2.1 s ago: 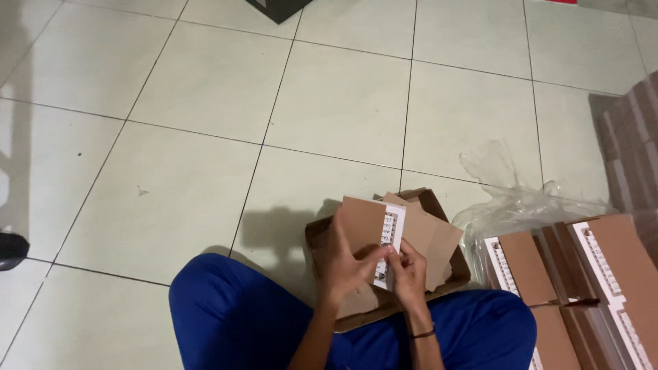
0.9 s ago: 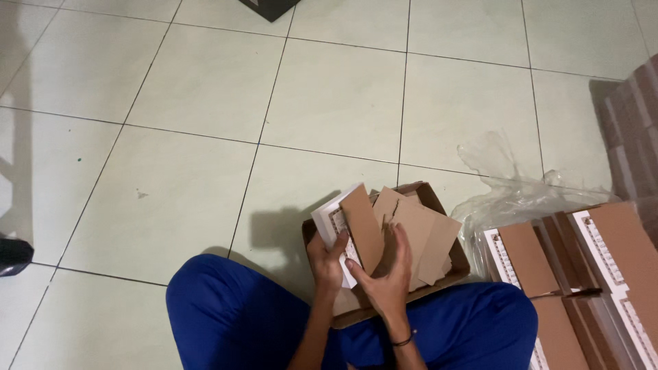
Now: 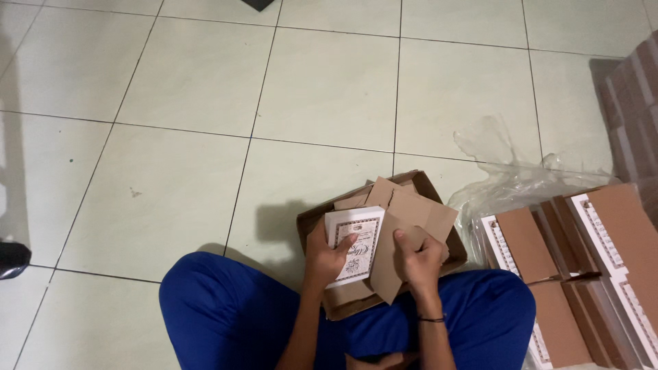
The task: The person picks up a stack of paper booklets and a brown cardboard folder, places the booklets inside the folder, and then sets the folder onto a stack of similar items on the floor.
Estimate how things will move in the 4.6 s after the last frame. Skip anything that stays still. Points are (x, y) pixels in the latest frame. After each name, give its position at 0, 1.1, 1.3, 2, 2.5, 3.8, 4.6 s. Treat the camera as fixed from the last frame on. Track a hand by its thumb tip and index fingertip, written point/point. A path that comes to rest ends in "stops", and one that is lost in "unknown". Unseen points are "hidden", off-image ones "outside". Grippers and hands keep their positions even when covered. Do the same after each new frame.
white booklet with ornate border: (353, 245) (348, 231) (368, 233) (346, 234) (352, 249) (350, 254) (343, 252)
brown paper cover sheet: hidden (361, 220) (374, 224) (363, 223) (389, 247) (401, 258) (395, 247)
left hand: (357, 241)/(344, 229) (333, 238)/(318, 234) (330, 236)/(320, 219) (355, 245)/(353, 243) (355, 236)/(352, 229) (353, 250)/(346, 238) (345, 237)/(341, 242)
right hand: (402, 236)/(402, 249) (375, 238)/(385, 250) (389, 237)/(394, 238) (348, 256)/(358, 227) (386, 247)/(385, 245) (409, 220)/(404, 238) (393, 228)/(394, 246)

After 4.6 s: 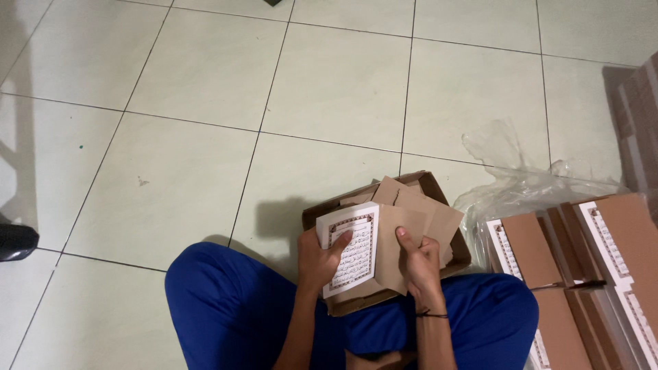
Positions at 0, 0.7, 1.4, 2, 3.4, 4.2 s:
brown paper cover sheet: (400, 247) (399, 255) (399, 250) (404, 249) (395, 233) (394, 233)
right hand: (399, 227)/(399, 245) (404, 224)/(401, 240) (381, 234)/(387, 244) (398, 230)/(399, 240) (389, 235)/(389, 244) (375, 252)/(381, 245)

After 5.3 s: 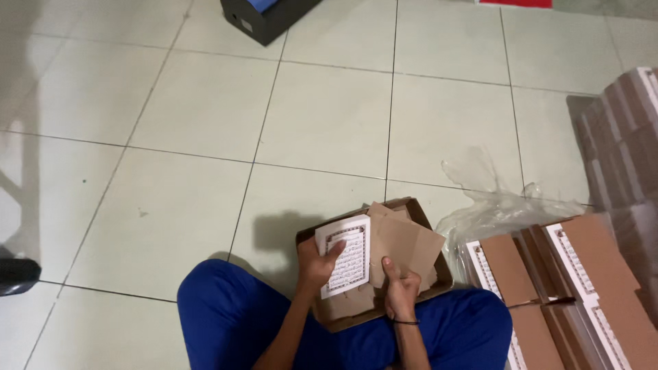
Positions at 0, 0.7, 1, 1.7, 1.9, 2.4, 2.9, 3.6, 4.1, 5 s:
white booklet with ornate border: (344, 256) (336, 254) (332, 253) (336, 253) (336, 254) (338, 257) (349, 272) (357, 276) (378, 262) (375, 266)
brown paper cover sheet: (394, 252) (388, 245) (384, 240) (382, 239) (383, 239) (388, 240) (389, 222) stops
brown paper cover sheet: hidden hidden hidden hidden hidden hidden hidden (365, 262) (393, 259) (398, 277)
left hand: (345, 246)/(340, 243) (336, 247)/(332, 245) (330, 246)/(328, 244) (335, 255)/(326, 243) (334, 254)/(324, 241) (334, 260)/(324, 252) (345, 271)/(335, 257) (375, 292)/(382, 288) (346, 258)/(355, 260) (374, 286)/(368, 262)
right hand: (388, 265)/(388, 263) (400, 267)/(405, 256) (364, 273)/(380, 260) (382, 264)/(390, 294) (383, 264)/(385, 295) (390, 266)/(385, 271) (370, 304)/(363, 281) (429, 277)/(388, 258) (405, 287)/(402, 264) (398, 285)/(399, 277)

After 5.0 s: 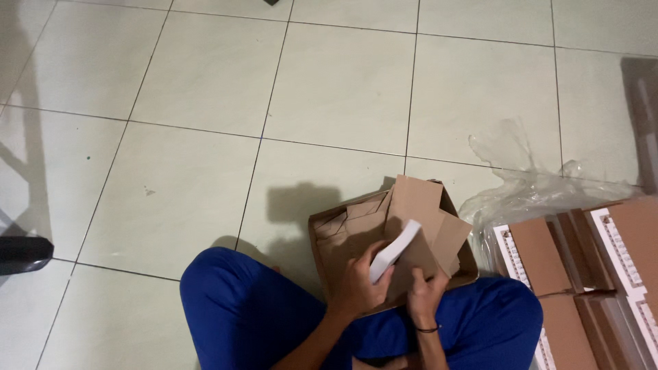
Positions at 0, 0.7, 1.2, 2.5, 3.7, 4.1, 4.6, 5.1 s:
white booklet with ornate border: (394, 253) (379, 252) (383, 254) (368, 251) (348, 253) (355, 249) (349, 244) (347, 243)
brown paper cover sheet: (417, 263) (419, 263) (420, 264) (411, 254) (406, 256) (408, 255) (409, 250) (408, 244)
left hand: (392, 274)/(386, 248) (378, 262)/(373, 246) (390, 271)/(379, 252) (368, 254)/(365, 249) (347, 245)/(344, 241) (355, 250)/(346, 231) (344, 246)/(337, 232) (343, 246)/(337, 232)
right hand: (418, 272)/(419, 263) (422, 250)/(421, 250) (415, 254)/(413, 254) (411, 252)/(413, 278) (393, 268)/(394, 259) (406, 257)/(402, 252) (408, 252)/(402, 247) (399, 258)/(396, 257)

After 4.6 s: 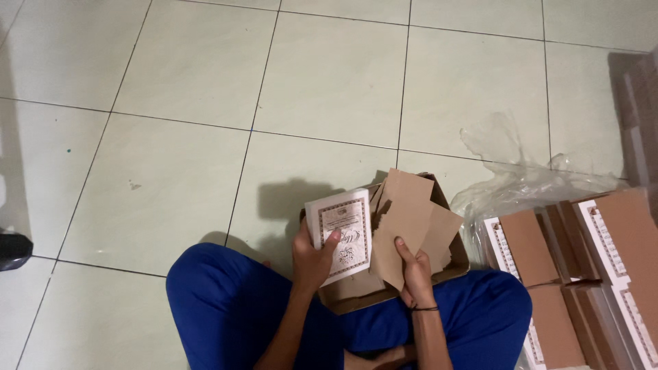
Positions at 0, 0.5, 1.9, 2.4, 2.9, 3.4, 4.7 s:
white booklet with ornate border: (340, 236) (340, 235) (329, 230) (324, 227) (313, 224) (332, 231) (376, 289)
brown paper cover sheet: (401, 243) (400, 236) (398, 229) (404, 232) stops
left hand: (336, 238)/(329, 224) (335, 238)/(328, 225) (326, 233)/(317, 221) (319, 229)/(308, 219) (309, 227)/(297, 216) (329, 235)/(317, 224) (364, 271)/(351, 280)
right hand: (400, 244)/(394, 240) (391, 250)/(388, 250) (386, 250)/(382, 260) (393, 249)/(408, 271) (397, 251)/(409, 248) (375, 257)/(360, 244) (415, 263)/(402, 261)

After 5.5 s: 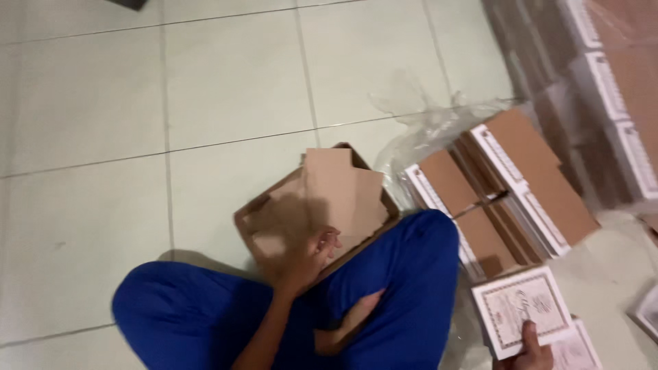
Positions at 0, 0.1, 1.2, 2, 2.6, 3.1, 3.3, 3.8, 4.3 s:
white booklet with ornate border: (522, 310) (559, 340) (616, 344) hidden hidden hidden hidden hidden hidden
white booklet with brown cover: (513, 147) (513, 147) (505, 143) (395, 187) (296, 226) (295, 241) (291, 241) stops
left hand: (335, 242)/(340, 242) (366, 250)/(368, 245) (422, 218)/(429, 215) (409, 213)/(410, 205) (284, 228)/(287, 233) (291, 231)/(282, 246) (278, 227)/(278, 237) (292, 235)/(284, 233) (287, 235)/(281, 235)
right hand: (518, 329)/(529, 324) (564, 358)/(572, 350) (485, 179)/(538, 129) (401, 232)/(402, 208) (288, 238)/(301, 204) (314, 221)/(316, 230) (323, 215)/(324, 223) (317, 215)/(322, 218) (321, 211)/(323, 216)

